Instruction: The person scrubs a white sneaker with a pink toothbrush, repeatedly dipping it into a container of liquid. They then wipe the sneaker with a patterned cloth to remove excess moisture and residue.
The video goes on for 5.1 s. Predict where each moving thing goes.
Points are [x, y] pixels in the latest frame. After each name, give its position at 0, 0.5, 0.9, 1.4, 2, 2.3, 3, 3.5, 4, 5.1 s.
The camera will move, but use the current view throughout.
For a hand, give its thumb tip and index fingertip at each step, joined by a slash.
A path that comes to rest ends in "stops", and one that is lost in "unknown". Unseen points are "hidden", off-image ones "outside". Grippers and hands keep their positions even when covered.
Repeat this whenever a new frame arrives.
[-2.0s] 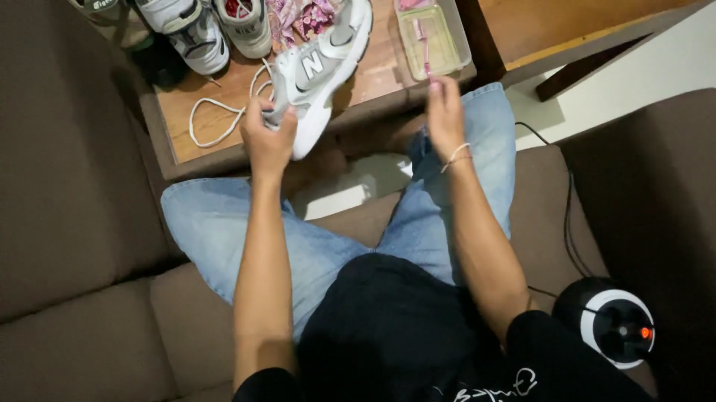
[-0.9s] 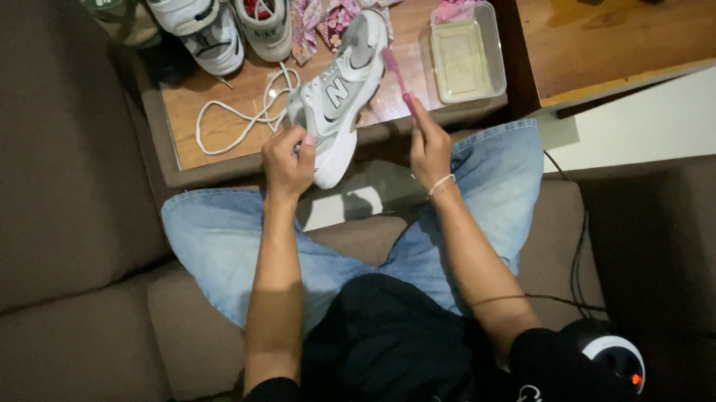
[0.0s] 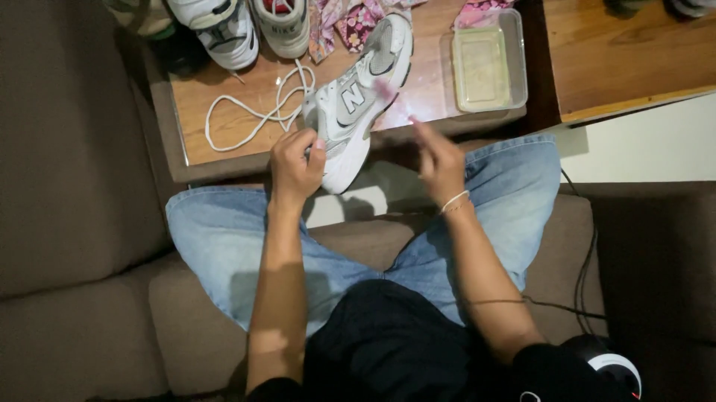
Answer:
white and grey New Balance sneaker: [355, 102] [346, 97] [340, 93] [344, 90] [367, 101] [363, 90] [368, 106] [370, 103] [371, 95] [366, 93]
pink toothbrush: [401, 106] [377, 132] [367, 147] [497, 80] [460, 83] [427, 81] [398, 115] [420, 102] [489, 79] [456, 86]
left hand: [321, 139]/[311, 158] [312, 137]/[304, 158] [305, 135]/[301, 159] [345, 144]/[332, 156] [325, 135]/[321, 113] [322, 121]/[335, 95] [339, 143]/[346, 134] [338, 141]/[345, 131] [332, 133]/[336, 117] [336, 114]/[307, 133]
right hand: [424, 142]/[413, 122] [404, 163]/[392, 143] [404, 171]/[384, 155] [495, 120]/[500, 97] [470, 122]/[469, 101] [441, 120]/[438, 100] [418, 148]/[408, 127] [437, 136]/[429, 114] [489, 120]/[495, 98] [463, 121]/[464, 96]

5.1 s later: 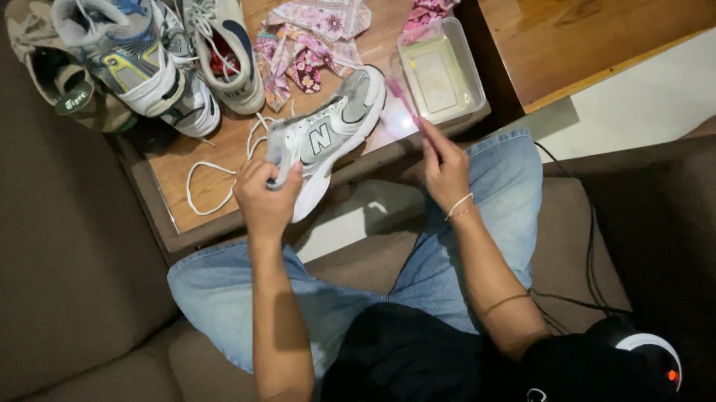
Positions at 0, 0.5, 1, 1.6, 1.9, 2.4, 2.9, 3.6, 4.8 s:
white and grey New Balance sneaker: [324, 136] [327, 139] [327, 141] [330, 141] [336, 145] [343, 148] stops
pink toothbrush: [409, 109] [388, 128] [398, 123] [460, 96] [457, 95] [395, 129] [395, 129] [406, 116] [440, 102]
left hand: [300, 163]/[277, 187] [307, 165]/[281, 187] [308, 167]/[283, 190] [311, 169]/[285, 191] [322, 178]/[296, 197] [342, 187]/[319, 205] stops
right hand: [426, 140]/[419, 117] [410, 155]/[400, 138] [418, 149]/[409, 130] [468, 130]/[467, 108] [465, 130]/[465, 108] [418, 157]/[406, 137] [421, 155]/[410, 138] [429, 146]/[419, 126] [453, 138]/[451, 118]

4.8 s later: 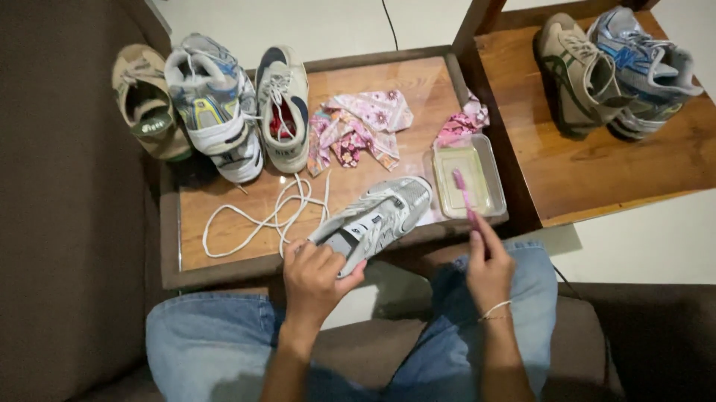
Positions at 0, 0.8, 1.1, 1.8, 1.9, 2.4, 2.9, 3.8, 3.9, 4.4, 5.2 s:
white and grey New Balance sneaker: [371, 221] [370, 223] [371, 221] [365, 220] [367, 218] [362, 216] [363, 218] [363, 216] [366, 217] [364, 214] [353, 215]
pink toothbrush: [465, 199] [476, 204] [463, 201] [402, 223] [388, 231] [467, 194] [396, 230] [477, 203] [480, 199] [388, 229] [383, 221]
left hand: [364, 259]/[337, 272] [362, 257]/[333, 270] [362, 256]/[335, 270] [332, 229]/[318, 254] [333, 229]/[320, 253] [323, 225]/[313, 250] [318, 225]/[310, 251] [315, 229]/[320, 242] [315, 229]/[321, 240] [309, 227]/[315, 224] [297, 225]/[299, 217]
right hand: [473, 234]/[474, 215] [484, 235]/[485, 215] [472, 233]/[471, 213] [419, 250]/[411, 230] [409, 257]/[400, 238] [474, 231]/[476, 210] [416, 256]/[408, 237] [484, 232]/[485, 213] [487, 232]/[489, 211] [411, 259]/[402, 238] [408, 253]/[398, 232]

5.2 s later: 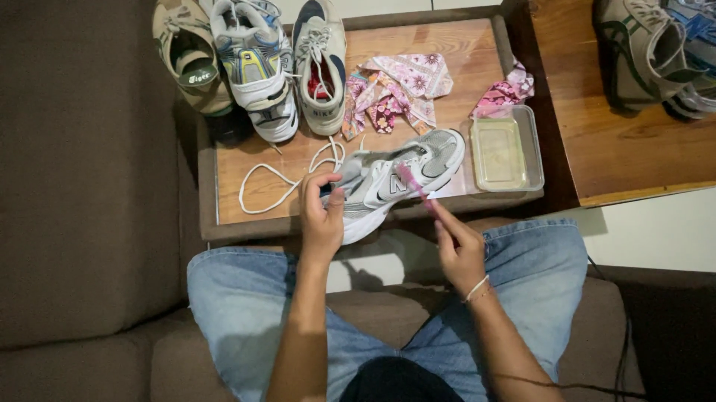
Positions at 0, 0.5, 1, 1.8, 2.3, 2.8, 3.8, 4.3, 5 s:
pink toothbrush: [418, 190] [466, 179] [516, 175] [401, 201] [493, 170] [462, 179] [463, 185] [417, 200] [454, 179]
left hand: [336, 187]/[338, 180] [344, 188]/[335, 195] [338, 182]/[330, 193] [328, 180]/[328, 193] [332, 186]/[330, 199] [335, 187]/[331, 201] [326, 184]/[329, 183] [319, 188]/[325, 182] [309, 185]/[318, 176]
right hand: [441, 223]/[433, 201] [483, 213]/[479, 192] [521, 206]/[526, 185] [423, 231]/[414, 212] [500, 205]/[501, 184] [477, 214]/[476, 193] [475, 217]/[473, 196] [440, 226]/[433, 207] [472, 215]/[468, 193]

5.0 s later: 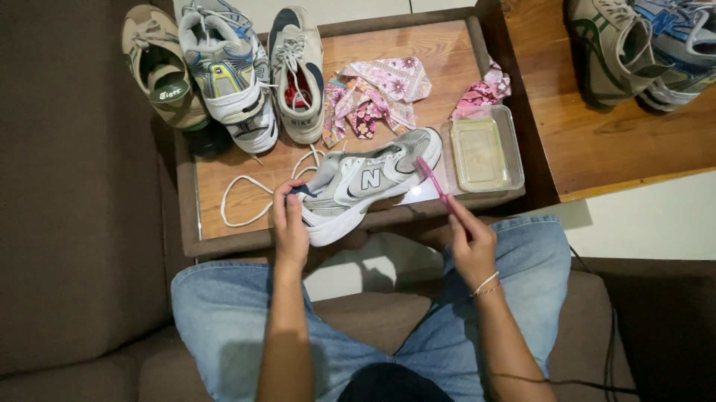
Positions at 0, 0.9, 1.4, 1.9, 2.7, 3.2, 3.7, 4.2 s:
pink toothbrush: [434, 182] [494, 173] [388, 202] [405, 199] [412, 197] [430, 181] [489, 170] [390, 197]
left hand: [288, 195]/[299, 185] [313, 204]/[285, 181] [301, 200]/[288, 183] stops
right hand: [453, 216]/[448, 195] [496, 206]/[499, 185] [412, 228]/[402, 208] [429, 223]/[419, 206] [431, 223]/[425, 206] [444, 213]/[443, 192] [493, 207]/[497, 186] [414, 228]/[405, 207]

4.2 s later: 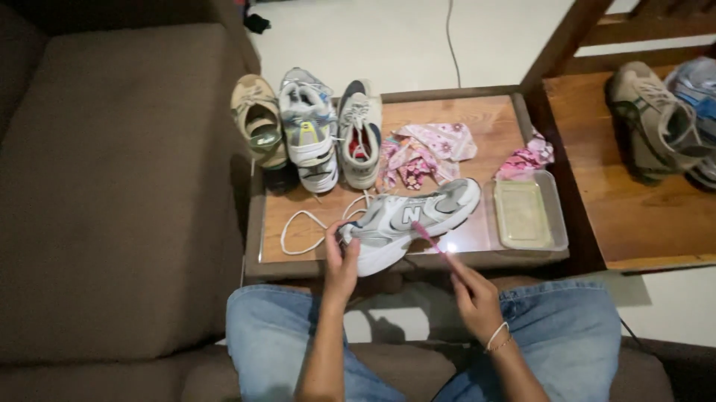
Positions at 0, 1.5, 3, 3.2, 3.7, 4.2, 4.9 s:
white and grey New Balance sneaker: [407, 222] [403, 206] [404, 203] [405, 203] [411, 215] stops
pink toothbrush: [434, 243] [553, 208] [441, 216] [440, 208] [449, 210] [451, 209] [445, 203]
left hand: [354, 240]/[343, 223] [376, 226]/[345, 203] [382, 221]/[371, 196] [388, 222]/[369, 203] [385, 208]/[374, 207] [413, 283]/[403, 283] [409, 245]/[391, 259]
right hand: [455, 275]/[448, 254] [554, 246]/[557, 219] [469, 253]/[453, 232] [471, 246]/[455, 223] [474, 251]/[460, 224] [478, 252]/[462, 216] [475, 243]/[459, 215]

